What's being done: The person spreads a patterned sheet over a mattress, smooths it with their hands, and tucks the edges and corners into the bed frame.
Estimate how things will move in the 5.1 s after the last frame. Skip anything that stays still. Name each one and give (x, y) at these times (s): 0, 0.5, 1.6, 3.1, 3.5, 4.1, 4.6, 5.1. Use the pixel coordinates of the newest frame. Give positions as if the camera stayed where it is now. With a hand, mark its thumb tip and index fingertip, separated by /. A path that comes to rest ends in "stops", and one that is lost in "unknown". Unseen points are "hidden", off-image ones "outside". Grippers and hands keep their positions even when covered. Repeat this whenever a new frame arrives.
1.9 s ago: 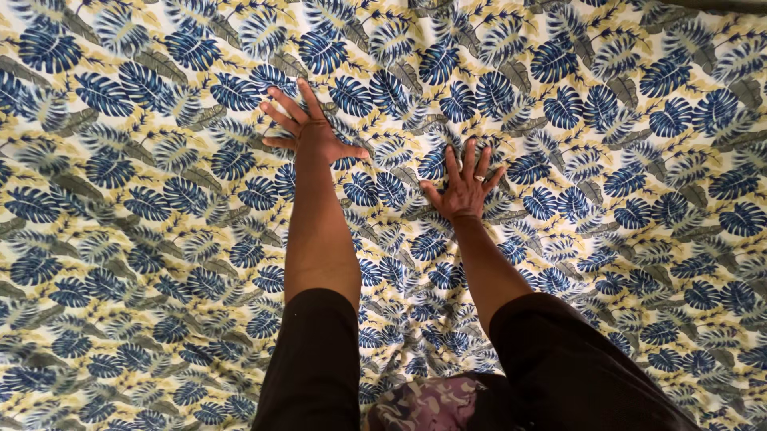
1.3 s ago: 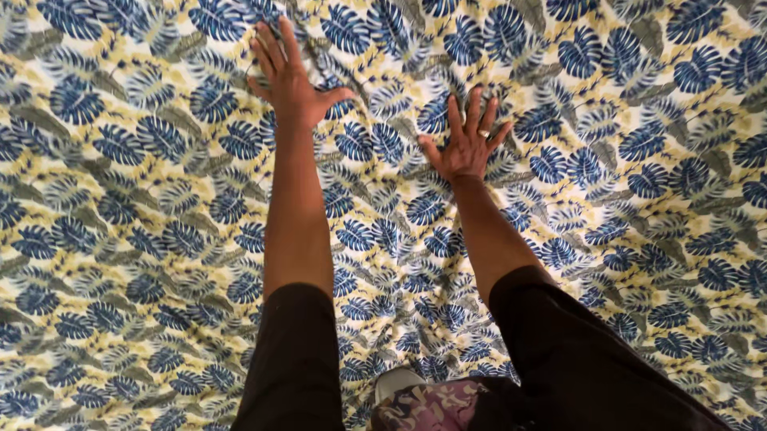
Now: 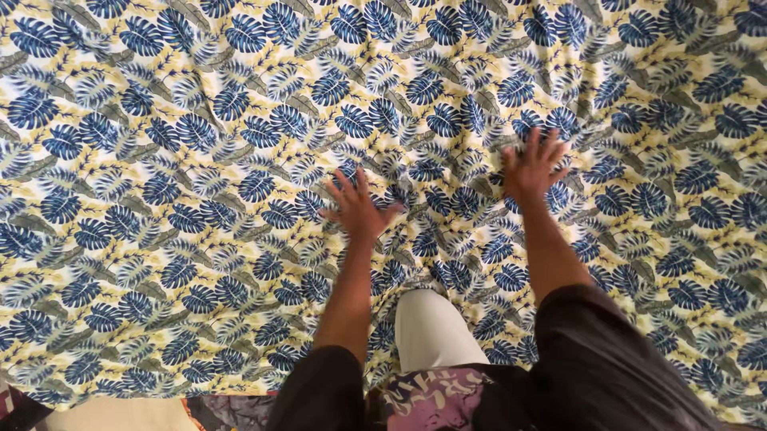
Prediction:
blue and yellow leaf-patterned bedsheet: (401, 156) (414, 167) (412, 242) (416, 284) (426, 281) (436, 287) (444, 285) (460, 285)
left hand: (403, 207)/(357, 171) (408, 243)/(370, 183) (406, 241)/(373, 184) (332, 329)/(312, 336) (306, 341)/(300, 348) (300, 370)/(301, 364) (312, 353)/(310, 367) (347, 338)/(318, 348)
right hand: (506, 147)/(538, 128) (482, 233)/(513, 205) (435, 264)/(457, 234) (515, 317)/(534, 321) (537, 322)/(542, 323) (561, 334)/(568, 337) (606, 350)/(628, 356) (613, 343)/(621, 354)

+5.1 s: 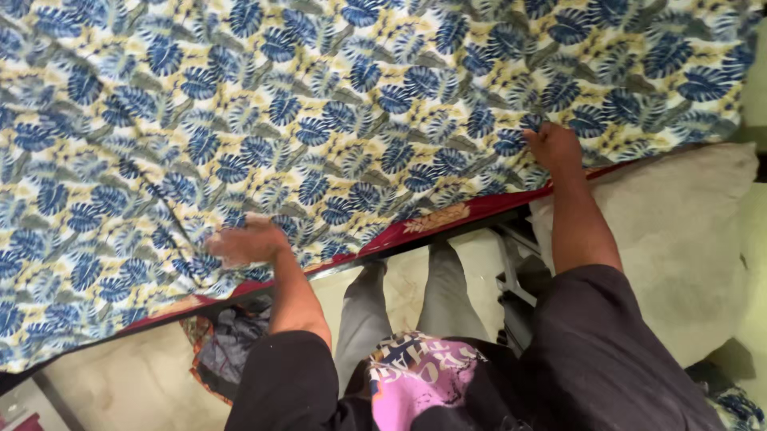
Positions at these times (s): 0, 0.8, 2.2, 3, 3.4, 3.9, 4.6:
blue and yellow leaf-patterned bedsheet: (336, 120) (376, 100) (406, 69) (442, 6) outside outside outside
left hand: (248, 216)/(216, 230) (479, 188)/(476, 188) (593, 181)/(587, 184) (632, 132)/(584, 62) (630, 133)/(583, 63) (618, 134)/(575, 65) (618, 134)/(575, 66)
right hand: (531, 134)/(546, 144) (656, 87)/(666, 87) (706, 108)/(709, 107) (654, 43)/(694, 29) (669, 53)/(655, 58) (666, 56)/(638, 74) (649, 97)/(647, 107)

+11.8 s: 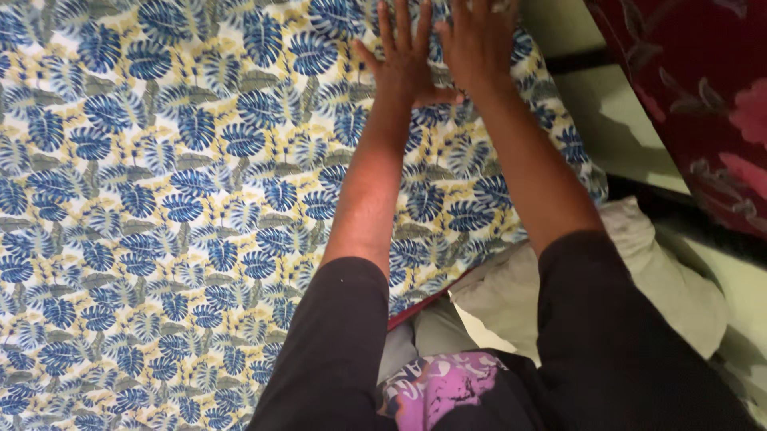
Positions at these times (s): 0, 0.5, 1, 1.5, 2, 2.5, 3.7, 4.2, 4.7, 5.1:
blue and yellow leaf-patterned bedsheet: (216, 192) (230, 214) (238, 225) (260, 232) (263, 226) (271, 232) (262, 263) (263, 290) (292, 302) (321, 310)
left hand: (457, 102)/(422, 2) (485, 131)/(465, 82) (505, 228)/(530, 204) (515, 239)/(531, 227) (528, 233)/(556, 199) (573, 208)/(572, 205) (493, 250)/(488, 216) (430, 279)/(431, 270) (415, 305)/(403, 289) (404, 302)/(403, 292)
right hand: (437, 27)/outside (493, 117)/(521, 77) (548, 143)/(563, 125) (558, 185)/(576, 152) (593, 153)/(613, 156) (605, 149)/(619, 159) (480, 190)/(490, 162) (462, 277)/(463, 253) (454, 275)/(451, 253) (433, 271)/(432, 270)

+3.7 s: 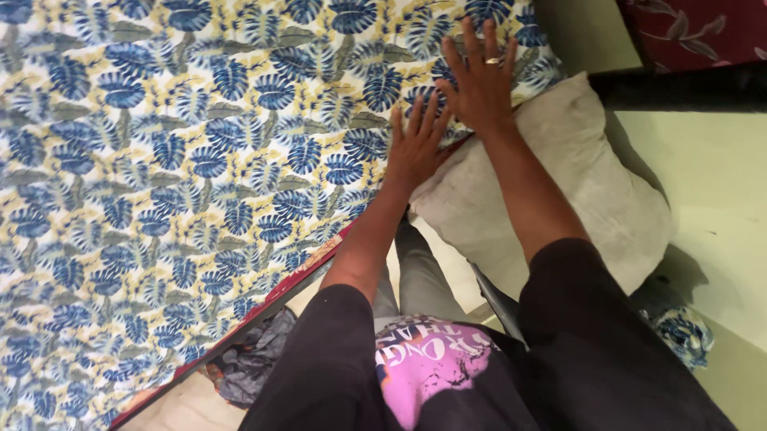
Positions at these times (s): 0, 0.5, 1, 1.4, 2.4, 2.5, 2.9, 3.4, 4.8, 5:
blue and yellow leaf-patterned bedsheet: (210, 144) (213, 182) (247, 206) (280, 223) (276, 217) (276, 215) (275, 208) (242, 212) (186, 227) (176, 235)
left hand: (452, 148)/(446, 106) (391, 183)/(391, 174) (375, 214)/(364, 198) (365, 216)/(365, 207) (348, 221)/(350, 221) (350, 233)/(353, 226) (332, 227)/(331, 223) (315, 241)/(312, 234) (230, 278)/(228, 273) (210, 287)/(202, 291)
right hand: (440, 82)/(448, 43) (421, 176)/(422, 150) (415, 181)/(411, 156) (394, 179)/(394, 179) (373, 208)/(370, 195) (373, 210)/(368, 196) (367, 212)/(363, 203) (353, 233)/(344, 220) (278, 239)/(267, 221) (267, 242)/(265, 230)

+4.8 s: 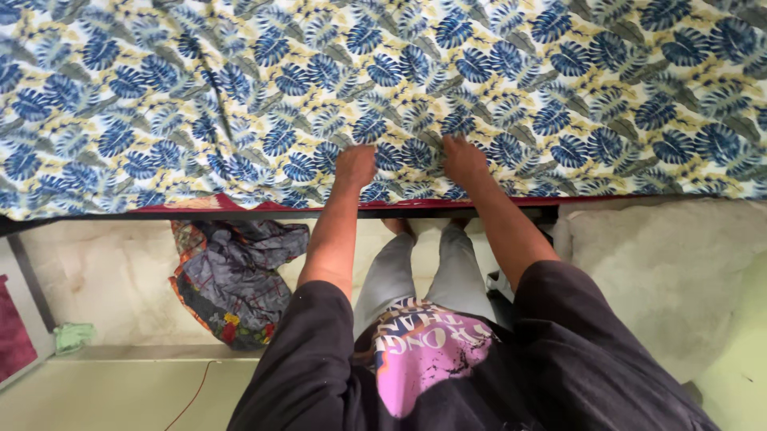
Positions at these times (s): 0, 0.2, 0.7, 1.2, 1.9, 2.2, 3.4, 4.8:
blue and yellow leaf-patterned bedsheet: (383, 93) (375, 92) (368, 84) (369, 73) (336, 88) (327, 100) (302, 103) (234, 130)
left hand: (372, 162)/(371, 157) (356, 156)/(343, 154) (337, 161)/(333, 165) (266, 165)/(232, 167) (217, 178)/(209, 193) (200, 183)/(205, 190) (175, 158)/(150, 167) (123, 175)/(131, 186)
right hand: (446, 161)/(448, 141) (437, 156)/(440, 146) (409, 157)/(409, 153) (402, 143)/(398, 113) (395, 147)/(402, 119) (376, 165)/(388, 139) (345, 167)/(364, 145) (156, 196)/(152, 162)

